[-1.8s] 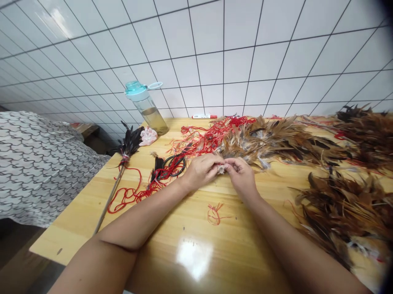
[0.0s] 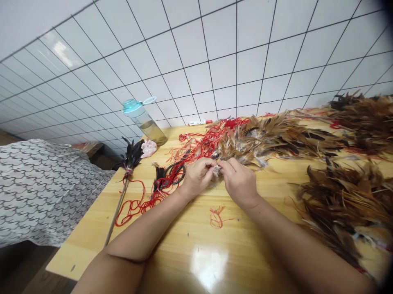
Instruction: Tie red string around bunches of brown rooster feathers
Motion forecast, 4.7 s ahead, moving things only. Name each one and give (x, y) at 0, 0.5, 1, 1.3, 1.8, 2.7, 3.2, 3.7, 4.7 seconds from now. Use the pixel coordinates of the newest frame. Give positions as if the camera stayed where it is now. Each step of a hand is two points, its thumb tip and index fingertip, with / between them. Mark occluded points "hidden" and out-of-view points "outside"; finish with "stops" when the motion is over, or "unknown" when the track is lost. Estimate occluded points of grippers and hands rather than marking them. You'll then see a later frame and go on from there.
left hand: (212, 167)/(216, 166) (213, 169)/(216, 168) (213, 169)/(216, 169) (214, 168)/(215, 167) (215, 167)/(213, 167) (218, 172)/(216, 171) (219, 173)/(217, 173) (209, 161)/(208, 162) (217, 174)/(219, 175)
right hand: (222, 168)/(217, 165) (225, 168)/(221, 169) (224, 170)/(220, 169) (224, 168)/(222, 170) (231, 165)/(225, 166) (231, 169)/(226, 171) (232, 168)/(227, 171) (229, 160)/(226, 163) (226, 163)/(238, 172)

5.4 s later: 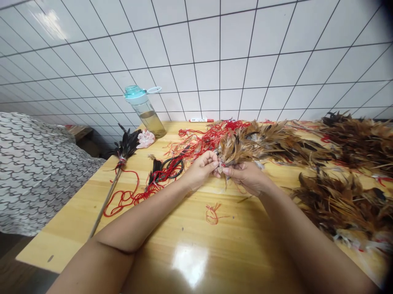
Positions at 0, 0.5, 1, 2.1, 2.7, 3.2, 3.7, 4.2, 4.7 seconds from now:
bunch of brown rooster feathers: (233, 152) (232, 150) (232, 151) (230, 151) (230, 152) (224, 154) (219, 152) stops

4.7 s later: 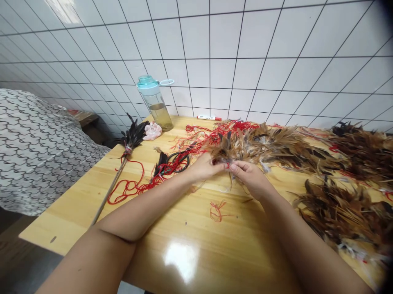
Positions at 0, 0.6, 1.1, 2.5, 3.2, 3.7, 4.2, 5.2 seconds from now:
bunch of brown rooster feathers: (227, 152) (228, 150) (239, 154) (241, 151) (242, 149) (243, 149) (241, 150) (233, 154)
left hand: (231, 168)/(229, 163) (230, 161)/(230, 163) (236, 169)/(230, 173) (235, 164)/(231, 171) (235, 166)/(234, 171) (237, 169)/(230, 170) (230, 166)/(228, 169) (230, 168)/(227, 165)
right hand: (228, 166)/(228, 170) (226, 168)/(226, 172) (232, 163)/(235, 169) (233, 163)/(235, 169) (238, 160)/(240, 164) (237, 158)/(239, 161) (233, 161)/(230, 161) (231, 171)/(228, 170)

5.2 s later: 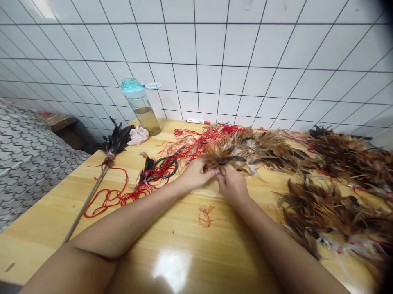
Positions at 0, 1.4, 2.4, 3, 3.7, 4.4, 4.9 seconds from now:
bunch of brown rooster feathers: (221, 158) (303, 239) stops
left hand: (218, 171)/(216, 169) (212, 171)/(212, 170) (204, 156)/(206, 152) (188, 197)/(191, 193) (179, 201)/(180, 199) unknown
right hand: (220, 174)/(217, 174) (374, 248)/(376, 260) outside (333, 271)/(345, 241) (276, 259)/(270, 237) outside outside

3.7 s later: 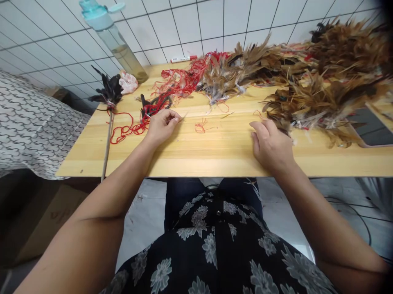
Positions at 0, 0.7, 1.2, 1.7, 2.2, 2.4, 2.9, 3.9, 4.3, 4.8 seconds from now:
thin white plastic strip: (255, 188) (255, 188) (259, 194) (264, 183) (282, 146) (215, 109) (196, 106) (176, 105) (168, 95) (164, 93)
right hand: (254, 135)/(251, 125) (279, 183)/(277, 171) (258, 197)/(260, 194) (269, 195)/(274, 207) (293, 147)/(298, 174) (217, 112)/(228, 135) (213, 102)/(221, 116) (176, 103)/(179, 104) (175, 106)/(169, 102) (147, 177)/(146, 179)

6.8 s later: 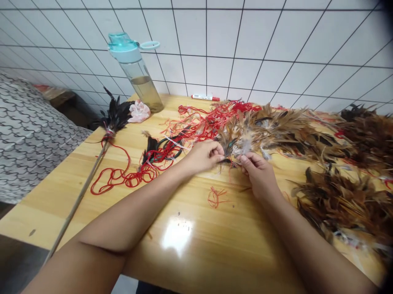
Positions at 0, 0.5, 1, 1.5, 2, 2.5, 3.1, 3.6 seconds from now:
left hand: (224, 158)/(223, 156) (225, 157)/(221, 156) (232, 155)/(224, 154) (230, 156)/(230, 153) (231, 161)/(232, 161) (236, 158)/(228, 159) (221, 149)/(218, 150) (227, 157)/(222, 156)
right hand: (239, 157)/(239, 162) (242, 156)/(242, 161) (236, 161)/(236, 168) (235, 162)/(235, 168) (229, 166)/(228, 170) (230, 165)/(232, 172) (237, 161)/(239, 168) (235, 161)/(236, 169)

